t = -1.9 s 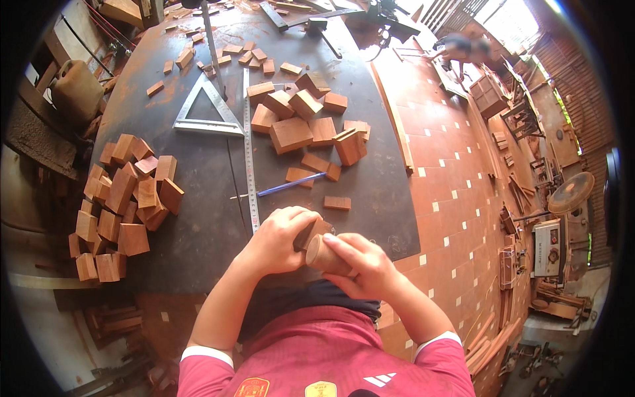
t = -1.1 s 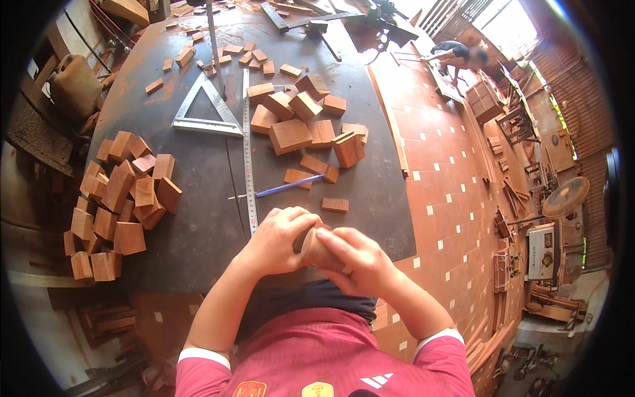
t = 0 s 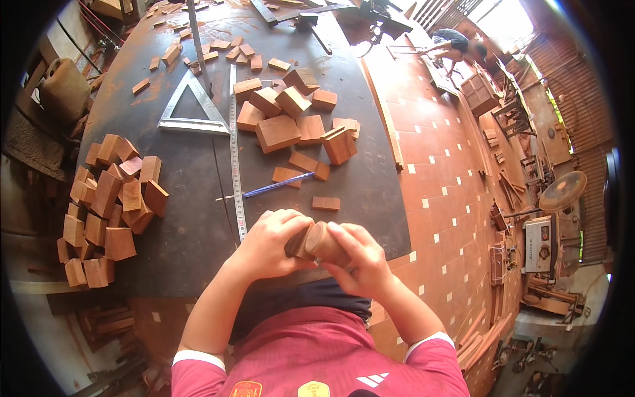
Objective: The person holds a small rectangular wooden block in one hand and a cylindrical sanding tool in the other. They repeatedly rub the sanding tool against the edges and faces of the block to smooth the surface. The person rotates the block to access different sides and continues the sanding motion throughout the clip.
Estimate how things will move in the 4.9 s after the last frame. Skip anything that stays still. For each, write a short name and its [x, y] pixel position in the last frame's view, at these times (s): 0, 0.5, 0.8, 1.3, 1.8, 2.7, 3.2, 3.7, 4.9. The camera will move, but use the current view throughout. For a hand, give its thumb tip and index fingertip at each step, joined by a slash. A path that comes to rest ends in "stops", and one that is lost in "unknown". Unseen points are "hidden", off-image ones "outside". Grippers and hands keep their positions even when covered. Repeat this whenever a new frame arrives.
cylindrical sanding tool: [327, 244] [326, 234] [324, 236] [317, 243] [317, 262] [331, 233] [316, 266] [323, 239] [321, 259]
left hand: [312, 263]/[311, 226] [306, 258]/[312, 226] [308, 257]/[311, 224] [310, 260]/[311, 224] [303, 256]/[310, 226] [310, 257]/[309, 221] [305, 251]/[307, 221] [311, 259]/[308, 222] [309, 259]/[311, 221]
right hand: [322, 270]/[324, 232] [320, 260]/[320, 222] [320, 262]/[317, 225] [321, 258]/[317, 223] [324, 268]/[321, 235] [324, 258]/[336, 218] [314, 276]/[321, 240] [316, 263]/[324, 224] [321, 267]/[328, 228]

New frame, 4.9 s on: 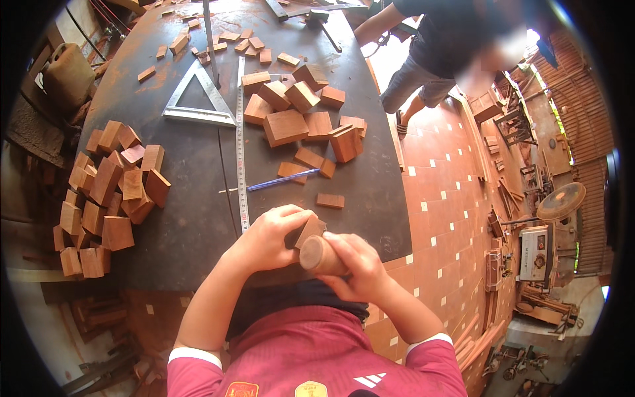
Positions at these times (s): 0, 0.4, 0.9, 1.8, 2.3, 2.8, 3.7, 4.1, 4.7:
cylindrical sanding tool: [323, 256] [342, 227] [331, 237] [336, 225] [336, 230] [322, 252] [329, 236] [341, 230] [360, 228]
left hand: [311, 256]/[315, 218] [312, 254]/[318, 220] [309, 248]/[316, 217] [314, 259]/[315, 217] [317, 257]/[318, 218] [315, 256]/[320, 221] [311, 249]/[323, 223] [317, 259]/[323, 221] [321, 263]/[327, 218]
right hand: [323, 264]/[332, 226] [328, 253]/[340, 216] [321, 257]/[336, 218] [322, 250]/[338, 215] [327, 251]/[341, 212] [323, 264]/[327, 223] [329, 255]/[333, 211] [338, 248]/[345, 203] [353, 245]/[366, 208]

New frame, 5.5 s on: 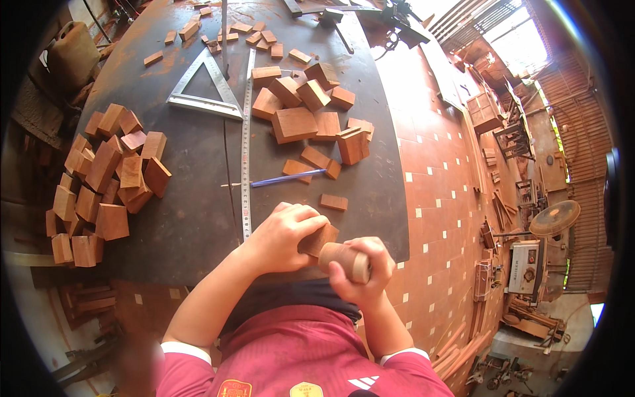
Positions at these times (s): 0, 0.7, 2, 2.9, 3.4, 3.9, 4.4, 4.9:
small rectangular wooden block: [319, 239] [316, 239] [310, 238] [315, 234] [306, 235] [310, 232] [302, 240] [304, 231]
cylindrical sanding tool: [344, 261] [345, 259] [344, 242] [351, 225] [344, 242] [339, 247] [335, 245] [335, 236]
left hand: [318, 259]/[326, 224] [316, 257]/[326, 224] [319, 262]/[324, 218] [324, 257]/[320, 211] [317, 258]/[312, 208] [308, 246]/[307, 216] stops
right hand: [333, 257]/[356, 238] [329, 254]/[352, 236] [323, 263]/[348, 230] [332, 241]/[362, 210] [327, 256]/[357, 217] [320, 262]/[347, 230] [316, 258]/[347, 226] [316, 249]/[347, 217]

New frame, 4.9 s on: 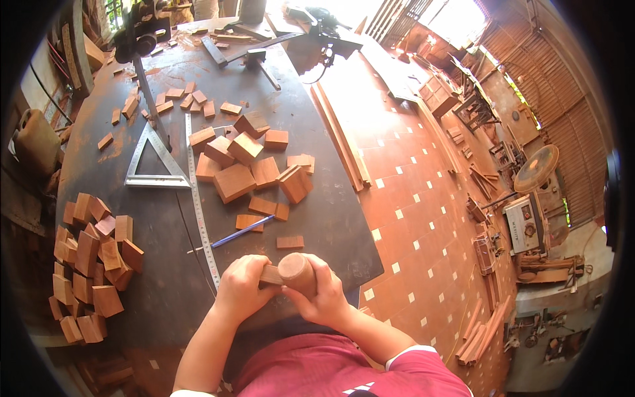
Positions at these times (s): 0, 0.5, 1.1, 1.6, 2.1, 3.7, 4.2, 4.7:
cylindrical sanding tool: [298, 274] [299, 279] [298, 278] [299, 271] [299, 282] [301, 279] [296, 267] [290, 259]
right hand: [284, 289]/[303, 254] [284, 294]/[304, 258] [286, 295]/[303, 259] [286, 285]/[305, 252] [284, 291]/[305, 257] [287, 287]/[306, 257] [282, 277]/[303, 246] [279, 272]/[303, 241]

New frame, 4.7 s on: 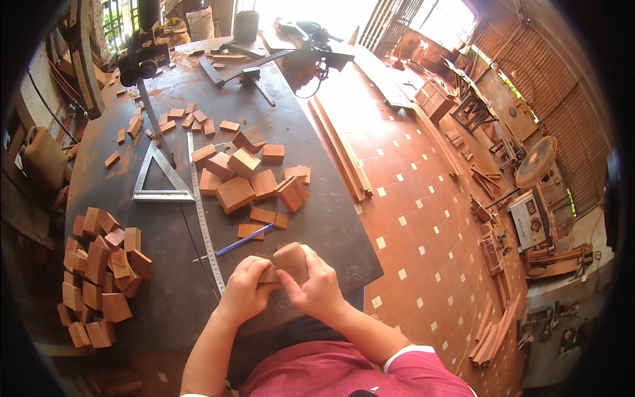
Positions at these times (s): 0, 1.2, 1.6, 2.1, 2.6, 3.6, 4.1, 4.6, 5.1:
cylindrical sanding tool: [291, 264] [292, 262] [293, 269] [321, 276] [319, 299] [314, 300] [319, 288] [302, 269] [300, 273]
left hand: [275, 285]/[272, 266] [275, 282]/[271, 264] [275, 281]/[270, 262] [287, 287]/[266, 264] [287, 288]/[260, 256] [264, 282]/[257, 249] [270, 287]/[268, 265] [281, 290]/[277, 270] [281, 291]/[276, 272]
right hand: [281, 276]/[302, 246] [280, 274]/[298, 247] [280, 279]/[296, 252] [308, 286]/[323, 257] [306, 307]/[324, 283] [298, 310]/[320, 285] [304, 298]/[327, 270] [291, 283]/[308, 244] [290, 283]/[307, 246]

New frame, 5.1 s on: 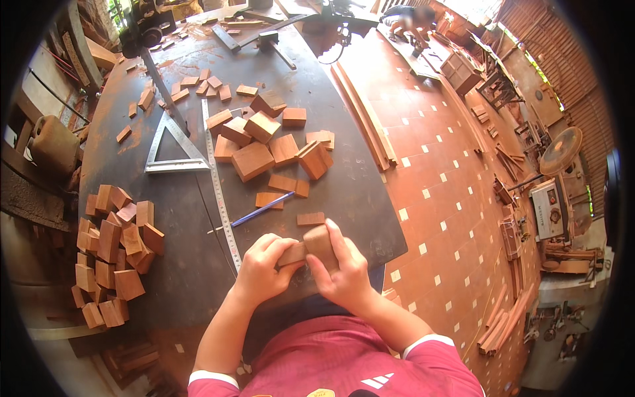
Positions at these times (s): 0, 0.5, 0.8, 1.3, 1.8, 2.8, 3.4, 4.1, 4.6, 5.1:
cylindrical sanding tool: [320, 247] [322, 254] [312, 238] [318, 251] [323, 260] [326, 257] [316, 241] [320, 244] [315, 239] [320, 253]

